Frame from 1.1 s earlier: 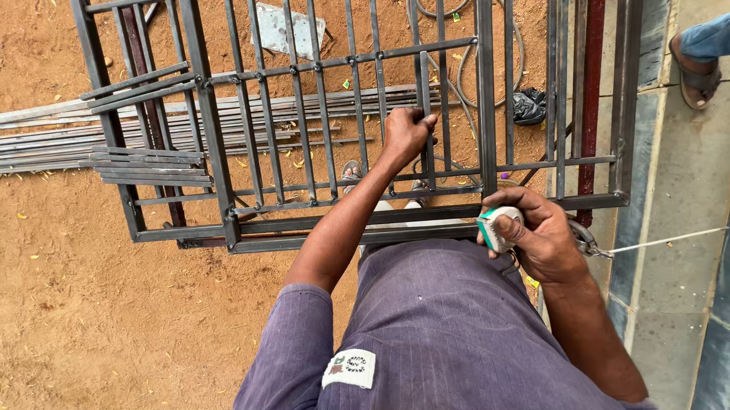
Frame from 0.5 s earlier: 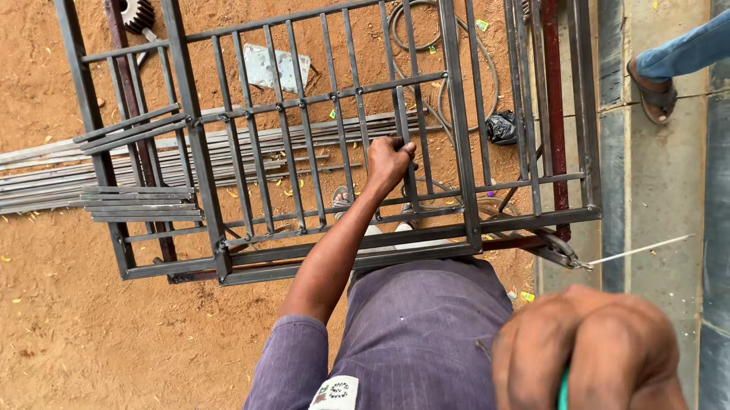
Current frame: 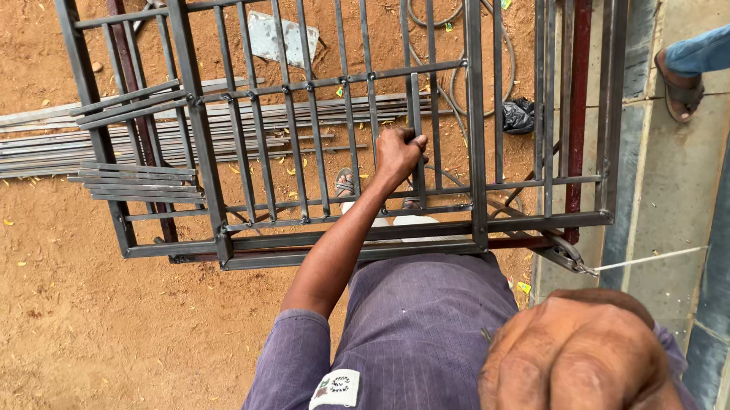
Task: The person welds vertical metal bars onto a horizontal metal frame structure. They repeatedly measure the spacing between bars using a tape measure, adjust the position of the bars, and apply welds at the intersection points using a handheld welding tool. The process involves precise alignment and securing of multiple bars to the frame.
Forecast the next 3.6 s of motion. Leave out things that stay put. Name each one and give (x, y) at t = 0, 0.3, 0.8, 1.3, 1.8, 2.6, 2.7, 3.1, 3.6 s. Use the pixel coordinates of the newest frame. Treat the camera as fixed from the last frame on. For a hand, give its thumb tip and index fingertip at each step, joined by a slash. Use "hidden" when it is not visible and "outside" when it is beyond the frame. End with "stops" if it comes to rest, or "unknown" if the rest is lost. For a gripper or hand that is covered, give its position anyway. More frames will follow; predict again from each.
green and white tape measure: (523, 279) (503, 230) (522, 103) (501, 101) stops
right hand: outside (521, 263)/(493, 265) (498, 108)/(506, 106) (484, 109)/(487, 104) stops

